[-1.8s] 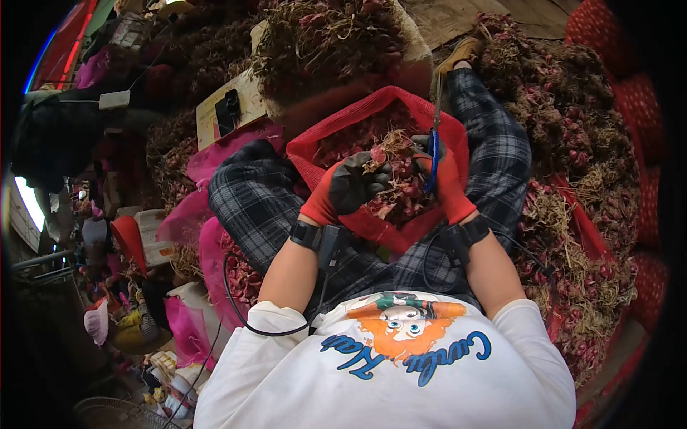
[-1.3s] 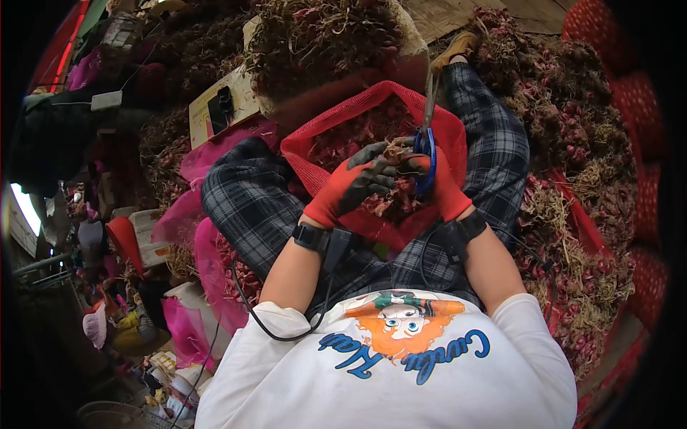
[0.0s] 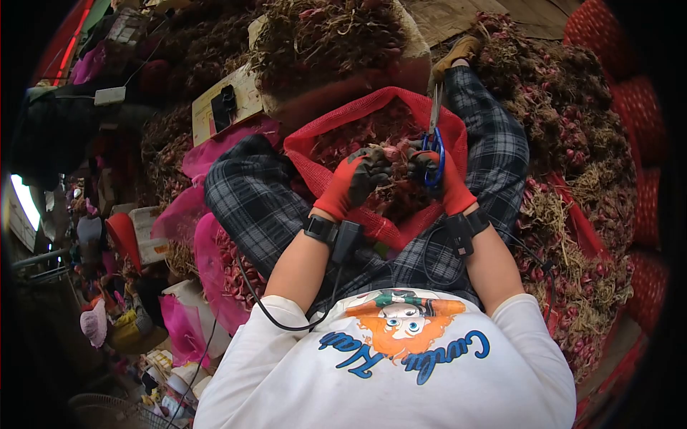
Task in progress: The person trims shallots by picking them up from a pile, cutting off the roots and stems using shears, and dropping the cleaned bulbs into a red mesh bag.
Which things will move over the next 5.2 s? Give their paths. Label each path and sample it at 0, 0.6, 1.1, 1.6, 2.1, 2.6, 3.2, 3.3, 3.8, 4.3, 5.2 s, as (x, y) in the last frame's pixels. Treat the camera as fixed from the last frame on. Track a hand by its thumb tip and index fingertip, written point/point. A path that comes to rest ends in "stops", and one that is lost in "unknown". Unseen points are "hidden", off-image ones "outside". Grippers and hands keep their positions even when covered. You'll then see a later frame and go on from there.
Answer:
blue-handled shears: (433, 134) (430, 135) (437, 133) (422, 149) (403, 190) (407, 187) (408, 183) (406, 181) (408, 181) (413, 173) (403, 151)
shallot cluster with dry stems: (395, 159) (402, 163) (396, 169) (352, 164) (350, 168) (360, 174) (348, 156) (351, 156) (357, 160) (364, 158) (373, 161)
left hand: (381, 169)/(387, 161) (390, 172)/(395, 151) (386, 181)/(394, 167) (347, 169)/(353, 159) (346, 180)/(351, 166) (358, 180)/(363, 171) (336, 157)/(350, 152) (341, 157)/(351, 150) (359, 165)/(356, 152) (359, 166)/(365, 156) (380, 174)/(368, 140)
right hand: (419, 154)/(410, 149) (421, 153)/(419, 156) (420, 152)/(418, 148) (407, 171)/(418, 157) (401, 213)/(415, 196) (404, 201)/(421, 194) (406, 198)/(413, 189) (405, 196)/(415, 186) (407, 195)/(422, 189) (410, 184)/(411, 180) (391, 174)/(389, 157)

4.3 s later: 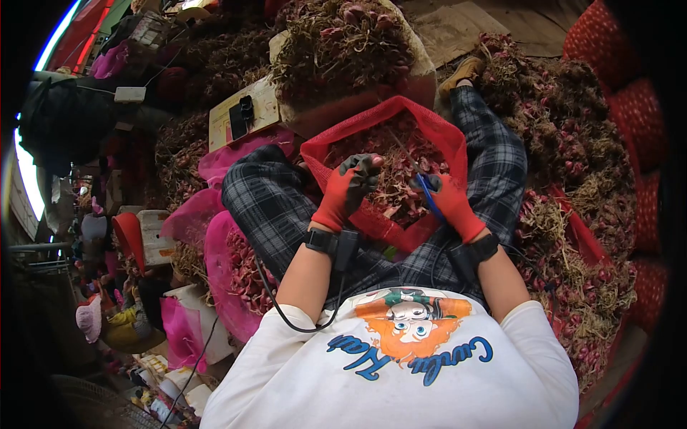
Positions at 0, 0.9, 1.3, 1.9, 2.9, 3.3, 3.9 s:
blue-handled shears: (420, 177) (411, 157) (391, 160) (411, 149) (397, 187) (395, 184) (415, 146)
shallot cluster with dry stems: (376, 162) (383, 165) (387, 177) (369, 159) (350, 140) (351, 140) (378, 154)
left hand: (370, 168)/(376, 160) (389, 176)/(379, 146) (391, 190)/(388, 160) (373, 179)/(374, 157) (344, 145)/(351, 137) (347, 148)/(350, 140) (379, 172)/(382, 158)
right hand: (417, 186)/(418, 184) (399, 177)/(398, 162) (396, 172)/(399, 161) (403, 170)/(402, 160) (400, 198)/(399, 203) (399, 195)/(394, 199) (405, 170)/(406, 157)

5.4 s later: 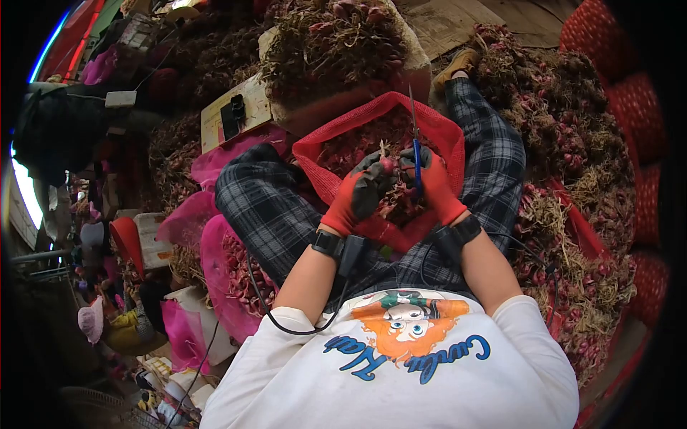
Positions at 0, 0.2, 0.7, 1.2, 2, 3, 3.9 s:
blue-handled shears: (416, 140) (407, 147) (407, 149) (393, 156) (400, 150) (410, 150) (414, 146)
left hand: (377, 166)/(386, 157) (376, 164)/(383, 157) (389, 179)/(393, 173) (383, 188)/(388, 175) (369, 164)/(377, 161) (383, 179)/(389, 164) (382, 175)/(388, 172)

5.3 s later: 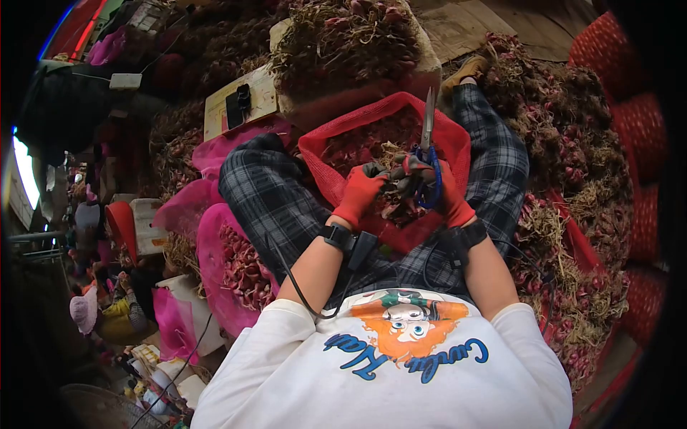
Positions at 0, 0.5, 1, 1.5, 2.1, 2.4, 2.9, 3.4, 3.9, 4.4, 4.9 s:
blue-handled shears: (425, 148) (420, 153) (429, 147) (395, 164) (400, 163) (405, 168) (407, 167) (418, 151) (434, 145) (438, 145) (399, 157)
shallot cluster with dry stems: (386, 175) (388, 166) (394, 168) (384, 170) (364, 151) (357, 146) (361, 151) (377, 151) (399, 161) (401, 164) (391, 168)
left hand: (381, 175)/(382, 170) (392, 174)/(401, 164) (383, 169)/(386, 168) (383, 167)/(384, 170) (357, 154)/(362, 152) (342, 146)/(350, 145) (348, 148)/(353, 150) (365, 157)/(360, 148) (388, 166)/(388, 158) (396, 168)/(401, 161) (391, 172)/(393, 163)
right hand: (415, 166)/(408, 166) (412, 170)/(405, 167) (412, 164)/(413, 161) (398, 181)/(402, 159) (401, 180)/(416, 165) (407, 186)/(422, 170) (411, 186)/(423, 167) (410, 176)/(416, 162) (413, 164)/(415, 150) (416, 167)/(416, 152) (403, 173)/(410, 155)

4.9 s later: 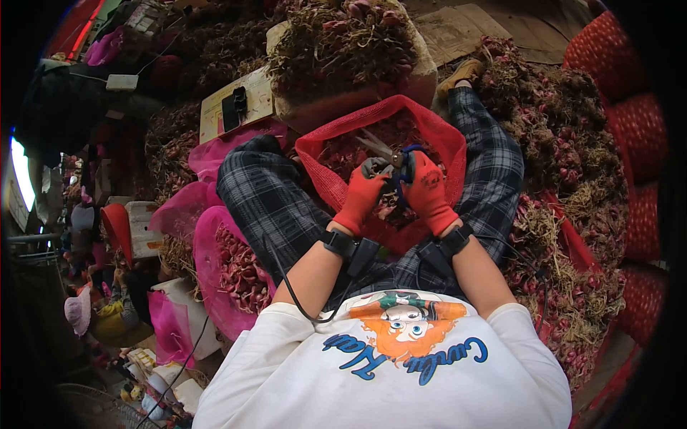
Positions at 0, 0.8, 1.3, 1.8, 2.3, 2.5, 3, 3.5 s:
blue-handled shears: (396, 159) (435, 147) (409, 162) (406, 171) (407, 173) (406, 173) (428, 158) (394, 127)
shallot cluster with dry stems: (388, 171) (402, 172) (368, 150) (371, 153) (363, 146) (362, 146) (372, 170) (373, 159)
left hand: (388, 174)/(389, 165) (398, 178)/(403, 166) (357, 149)/(366, 146) (367, 155)/(373, 149) (368, 156)/(359, 135) (366, 157)/(356, 133) (375, 177)/(375, 164) (368, 164)/(377, 144)
right hand: (399, 175)/(407, 158) (412, 172)/(412, 160) (407, 182)/(420, 162) (402, 186)/(414, 173) (404, 188)/(416, 173) (401, 189)/(413, 175) (416, 178)/(404, 175) (389, 159)/(387, 151)

